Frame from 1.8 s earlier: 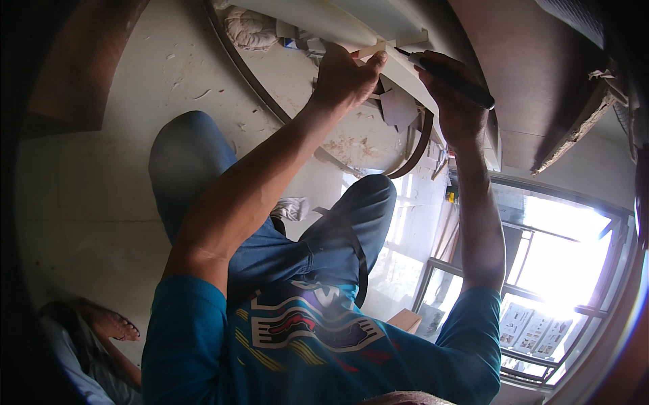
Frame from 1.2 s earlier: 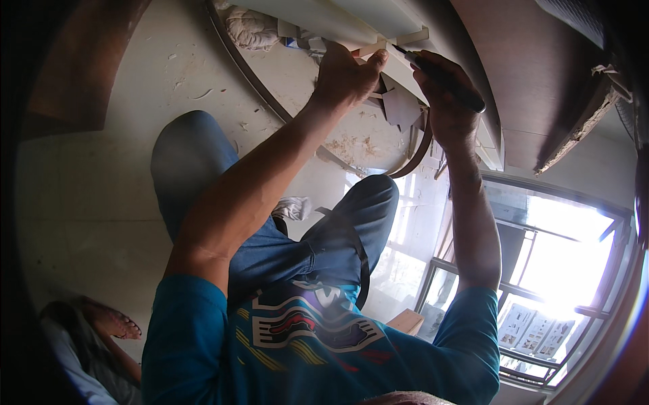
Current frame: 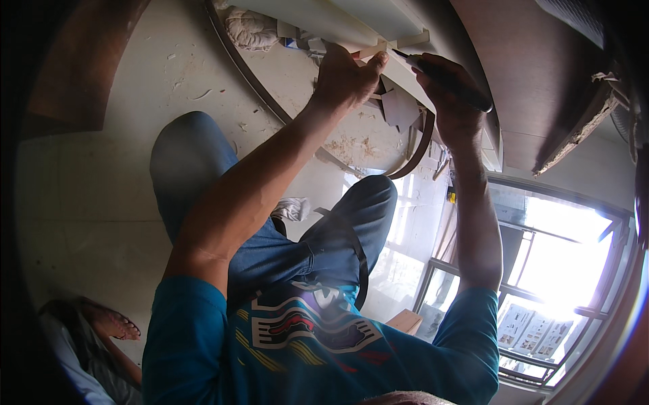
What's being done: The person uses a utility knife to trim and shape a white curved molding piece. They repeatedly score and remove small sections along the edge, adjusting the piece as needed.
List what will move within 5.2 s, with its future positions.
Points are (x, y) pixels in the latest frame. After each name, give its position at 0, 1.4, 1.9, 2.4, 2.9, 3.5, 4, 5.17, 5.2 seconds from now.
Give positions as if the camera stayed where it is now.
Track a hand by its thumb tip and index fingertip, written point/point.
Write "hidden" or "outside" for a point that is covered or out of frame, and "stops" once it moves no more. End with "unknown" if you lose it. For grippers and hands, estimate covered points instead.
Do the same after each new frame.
black utility knife: (445, 79) (441, 157) (437, 165) (417, 171) (413, 169) (407, 169) (419, 165) (426, 132) (427, 129)
left hand: (386, 55)/(372, 42) (367, 42)/(353, 48) (346, 80)/(343, 71) (374, 69)/(373, 59) (371, 83)/(375, 49) (383, 130)/(365, 111) (362, 100)/(356, 113) (379, 68)/(366, 53) (374, 65)/(362, 56)
right hand: (419, 76)/(423, 61) (429, 154)/(434, 141) (435, 164)/(435, 155) (416, 170)/(415, 160) (423, 167)/(409, 161) (409, 169)/(407, 154) (426, 167)/(416, 150) (429, 141)/(420, 118) (432, 137)/(420, 114)

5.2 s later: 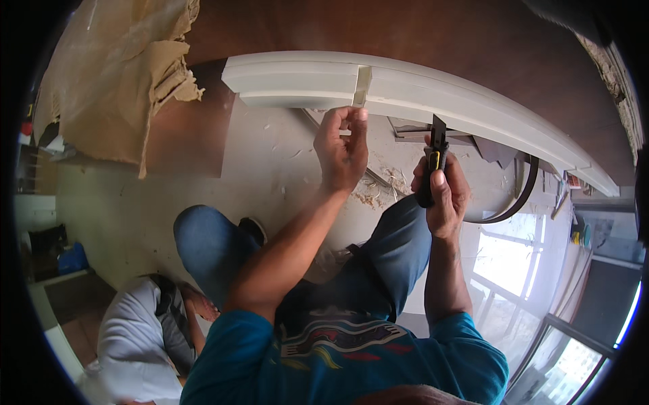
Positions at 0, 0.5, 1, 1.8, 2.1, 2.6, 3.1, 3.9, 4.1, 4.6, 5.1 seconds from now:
black utility knife: (434, 161) (404, 133) (399, 136) (373, 128) (375, 124) (373, 127) (374, 127) (374, 127) (372, 127) (372, 126) (370, 135)
left hand: (367, 115)/(361, 110) (365, 121)/(368, 124) (371, 111)/(375, 99) (354, 104)/(375, 110) (355, 96)/(375, 98) (378, 118)/(377, 93) (379, 117)/(377, 90) (378, 118)/(374, 88) (377, 118)/(373, 89) (377, 116)/(375, 92) (371, 123)/(373, 95)
right hand: (435, 169)/(428, 147) (394, 145)/(401, 131) (385, 143)/(398, 134) (361, 136)/(372, 118) (363, 131)/(374, 116) (362, 133)/(374, 114) (362, 132)/(375, 113) (363, 133)/(374, 113) (359, 131)/(371, 113) (359, 129)/(374, 109) (359, 138)/(369, 124)

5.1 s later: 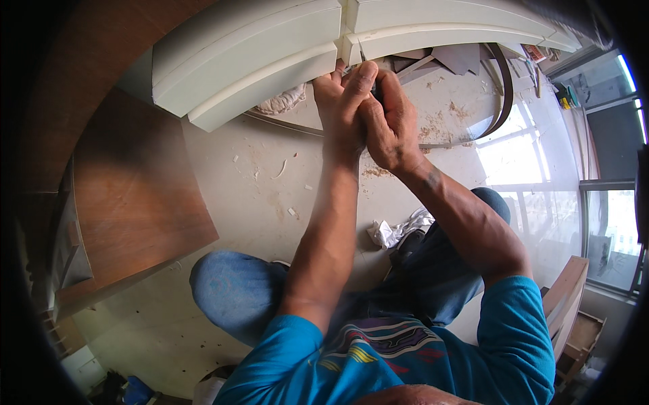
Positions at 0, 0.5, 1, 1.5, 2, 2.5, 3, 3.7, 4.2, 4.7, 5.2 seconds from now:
black utility knife: (373, 85) (367, 77) (365, 76) (365, 74) (366, 76) (366, 74) (366, 74) (374, 90) (508, 83) (519, 98) (516, 101)
left hand: (370, 69)/(345, 47) (363, 62)/(351, 48) (359, 57)/(354, 87) (361, 58)/(364, 67) (363, 61)/(364, 63) (360, 58)/(364, 61) (360, 56)/(365, 64) (337, 79)/(350, 87) (389, 70)/(335, 40) (391, 57)/(345, 35) (383, 57)/(351, 42)
right hand: (365, 94)/(363, 75) (358, 82)/(361, 84) (355, 81)/(358, 76) (355, 77)/(358, 82) (355, 80)/(357, 79) (355, 77)/(358, 80) (354, 78)/(358, 79) (368, 91)/(371, 94) (511, 73)/(487, 60) (521, 94)/(497, 75) (518, 85)/(499, 67)

